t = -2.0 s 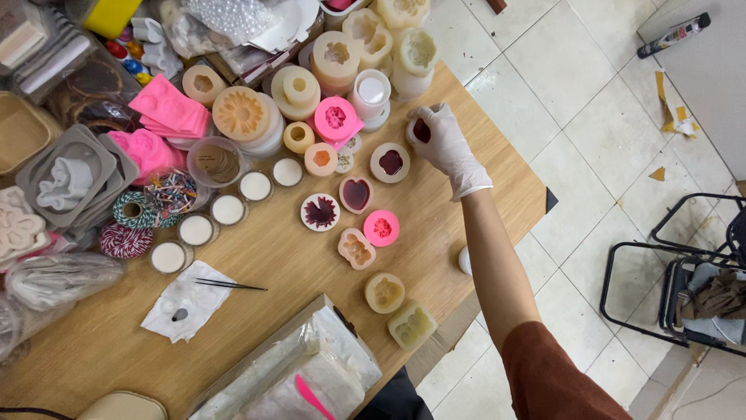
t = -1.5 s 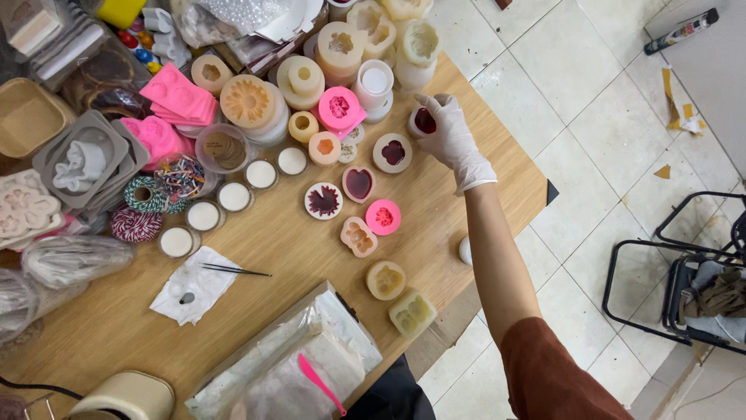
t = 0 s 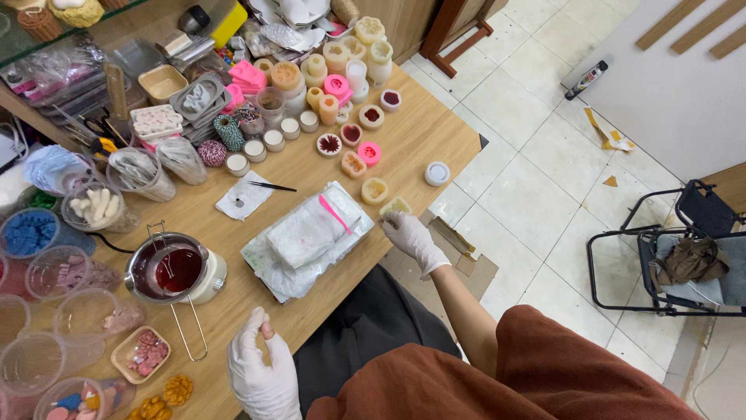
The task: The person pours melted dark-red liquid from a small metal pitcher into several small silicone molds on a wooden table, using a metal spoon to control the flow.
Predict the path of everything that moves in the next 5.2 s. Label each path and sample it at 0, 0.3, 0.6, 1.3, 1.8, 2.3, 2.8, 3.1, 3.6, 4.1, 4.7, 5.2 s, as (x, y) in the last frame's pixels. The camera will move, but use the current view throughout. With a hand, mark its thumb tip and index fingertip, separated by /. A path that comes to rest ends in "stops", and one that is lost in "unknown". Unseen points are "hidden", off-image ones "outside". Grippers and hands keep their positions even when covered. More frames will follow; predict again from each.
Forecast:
round bright pink silicone mold: (369, 153) (369, 153) (368, 152) (320, 164) (291, 241) stops
small steel melting pot with wire handle: (169, 268) (169, 268) (169, 268) (169, 268) (174, 265) (174, 267) (246, 274) (283, 276) (291, 272) (285, 273) (272, 272) (272, 269)
metal spoon with wire handle: (161, 249) (161, 249) (161, 249) (161, 249) (161, 249) (161, 251) (238, 249) (283, 252) (314, 254) (294, 249) (276, 239) (286, 239)
left hand: (265, 329)/(256, 312) (229, 349)/(210, 342) (220, 347)/(192, 343) (208, 361)/(169, 363) (181, 310)/(198, 308) (194, 310)/(215, 309) (238, 338)/(271, 344) (273, 341)/(302, 354) (282, 330)/(314, 349) (280, 329)/(310, 348) (267, 326)/(297, 345) (270, 325)/(295, 343)
right hand: (383, 224)/(381, 219) (382, 193)/(383, 183) (378, 164)/(374, 149) (333, 185)/(334, 171) (315, 250)/(301, 229) (316, 267)/(311, 257) (300, 248)/(299, 221) (298, 233)/(296, 213) (315, 251)/(318, 235) (298, 256)/(289, 250) (288, 246)/(273, 240) (286, 231)/(289, 234)

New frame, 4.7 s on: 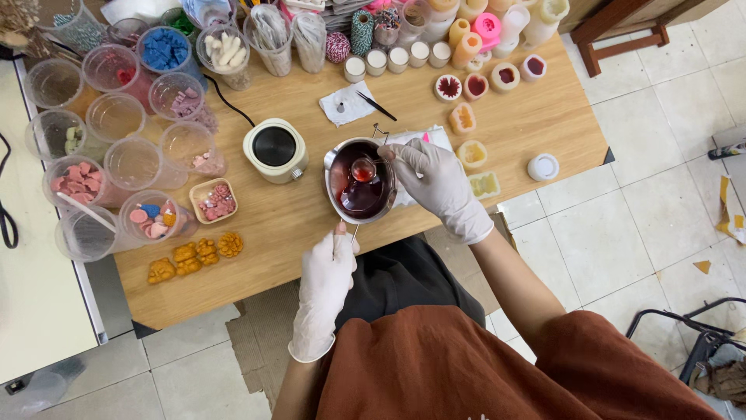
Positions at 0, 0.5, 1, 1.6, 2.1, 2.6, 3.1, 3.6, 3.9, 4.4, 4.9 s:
small steel melting pot with wire handle: (361, 181) (363, 178) (365, 155) (371, 142) (368, 141) (357, 138) (350, 137) (350, 138) (350, 137) (361, 142) (338, 159)
metal spoon with wire handle: (379, 153) (385, 158) (395, 139) (405, 130) (406, 130) (417, 133) (422, 140) (421, 139) (415, 146) (394, 136) (348, 136)
left hand: (342, 225)/(357, 255) (345, 225)/(357, 252) (347, 204)/(358, 229) (352, 193)/(362, 214) (348, 191)/(360, 212) (338, 188)/(350, 206) (332, 186)/(344, 208) (333, 185)/(345, 208) (333, 188)/(345, 207) (343, 185)/(353, 208) (328, 194)/(335, 213)
right hand: (394, 163)/(385, 150) (398, 148)/(397, 153) (411, 123)/(407, 132) (419, 108)/(412, 121) (420, 107)/(414, 119) (430, 110)/(423, 125) (435, 124)/(430, 127) (424, 140)/(423, 135) (413, 161)/(408, 151) (415, 124)/(411, 122) (362, 130)/(358, 125)

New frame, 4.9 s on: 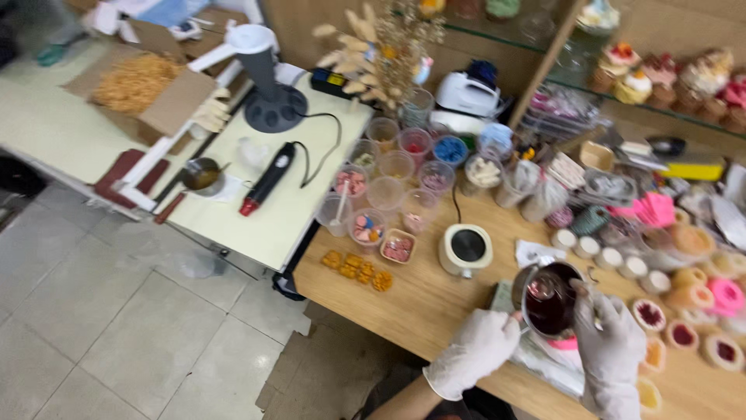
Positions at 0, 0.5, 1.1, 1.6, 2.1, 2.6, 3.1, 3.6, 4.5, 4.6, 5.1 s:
small steel melting pot with wire handle: (551, 300) (532, 282) (574, 312) (597, 320) (589, 316) (583, 316) (574, 306) (568, 296) (568, 298) (571, 301) (593, 324)
metal spoon with wire handle: (571, 292) (552, 264) (605, 314) (636, 329) (629, 333) (627, 335) (634, 342) (632, 353) (644, 351) (649, 345) (629, 333)
left hand: (519, 315)/(507, 333) (504, 300)/(494, 319) (528, 331)/(520, 349) (551, 338)/(538, 357) (544, 335)/(532, 350) (537, 335)/(526, 350) (533, 325)/(521, 339) (530, 314)/(518, 334) (528, 318)/(519, 335) (530, 320)/(520, 338) (543, 339)/(531, 351)
right hand: (581, 296)/(579, 291) (566, 276)/(564, 267) (624, 331)/(627, 315) (650, 336)/(648, 329) (667, 332)/(651, 329) (662, 333)/(647, 331) (667, 339)/(653, 338) (658, 351)/(650, 348) (651, 354)/(647, 351) (672, 347)/(666, 347) (642, 332)/(643, 331)

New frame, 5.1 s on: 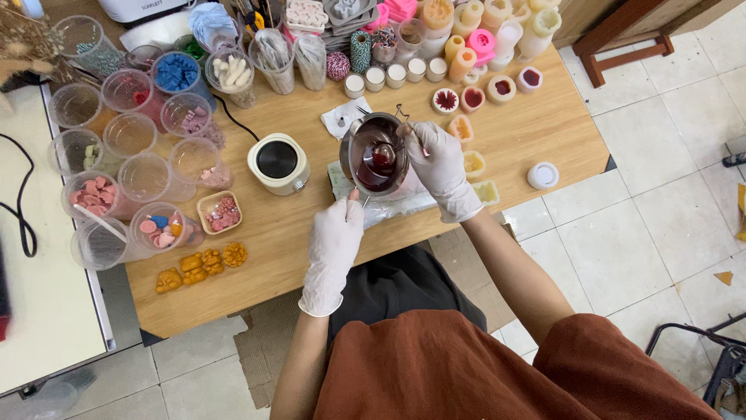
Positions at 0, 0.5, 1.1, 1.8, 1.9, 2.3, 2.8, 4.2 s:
small steel melting pot with wire handle: (377, 154) (376, 152) (363, 151) (339, 150) (338, 151) (340, 152) (359, 155) (350, 152)
metal spoon with wire handle: (399, 141) (402, 142) (408, 140) (413, 152) (411, 152) (410, 159) (390, 140) (410, 151)
left hand: (353, 199)/(356, 214) (353, 198)/(355, 203) (345, 195)/(348, 211) (324, 196)/(332, 211) (324, 196)/(332, 213) (324, 199)/(332, 211) (340, 202)/(345, 213) (332, 193)/(336, 210)
right hand: (406, 133)/(405, 132) (418, 121)/(413, 127) (424, 118)/(416, 126) (419, 144)/(417, 145) (417, 150)/(412, 147) (409, 161)/(406, 157) (397, 140)/(393, 134) (424, 131)/(419, 137)

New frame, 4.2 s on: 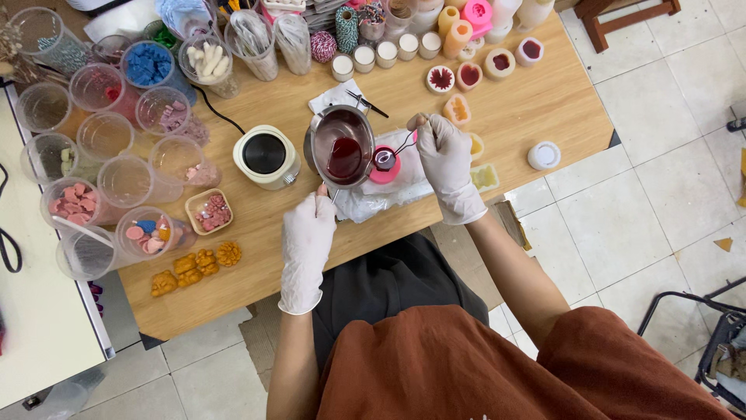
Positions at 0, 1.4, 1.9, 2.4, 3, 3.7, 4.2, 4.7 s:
small steel melting pot with wire handle: (342, 146) (358, 150) (366, 152) (364, 153) (344, 151) (335, 151) (337, 150) (329, 155)
metal spoon with wire handle: (404, 144) (387, 135) (393, 148) (398, 147) (407, 147) (405, 150) (405, 137) (340, 172)
left hand: (324, 191)/(329, 208) (337, 200)/(340, 212) (346, 200)/(347, 212) (344, 199)/(348, 213) (329, 197)/(333, 211) (320, 195)/(328, 215) (321, 193)/(332, 215) (315, 208)/(332, 222)
right hand: (420, 121)/(414, 128) (397, 131)/(395, 124) (409, 121)/(405, 126) (411, 121)/(405, 126) (426, 119)/(420, 126) (412, 148)/(404, 144) (421, 115)/(416, 117) (352, 173)/(345, 158)

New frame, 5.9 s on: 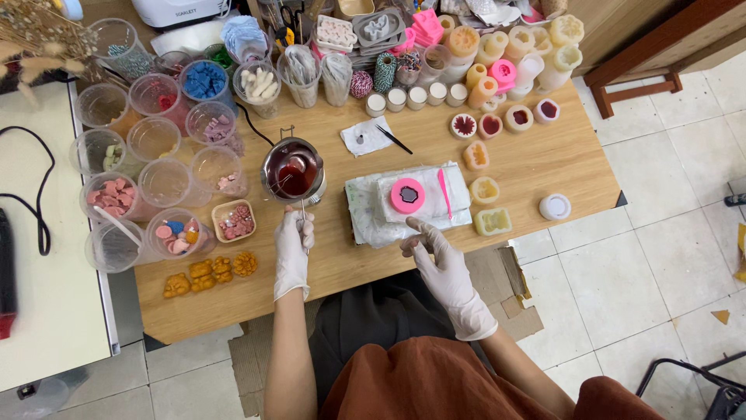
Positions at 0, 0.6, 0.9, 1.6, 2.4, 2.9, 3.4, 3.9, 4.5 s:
round bright pink silicone mold: (407, 195) (407, 195) (407, 195) (402, 201) (403, 201) (405, 199) (406, 198) (412, 190) (452, 170)
left hand: (291, 209)/(308, 219) (290, 203)/(310, 214) (290, 214)/(303, 215) (322, 274)/(322, 264) (339, 268)/(343, 260) (340, 267)/(344, 258) (340, 267)/(345, 259) (344, 267)/(349, 259) (354, 268)/(357, 261)
right hand: (415, 247)/(412, 220) (416, 245)/(411, 222) (413, 240)/(421, 207) (400, 217)/(387, 196) (400, 213)/(390, 198) (402, 211)/(391, 196) (404, 208)/(393, 194) (416, 202)/(396, 185) (446, 185)/(431, 167)

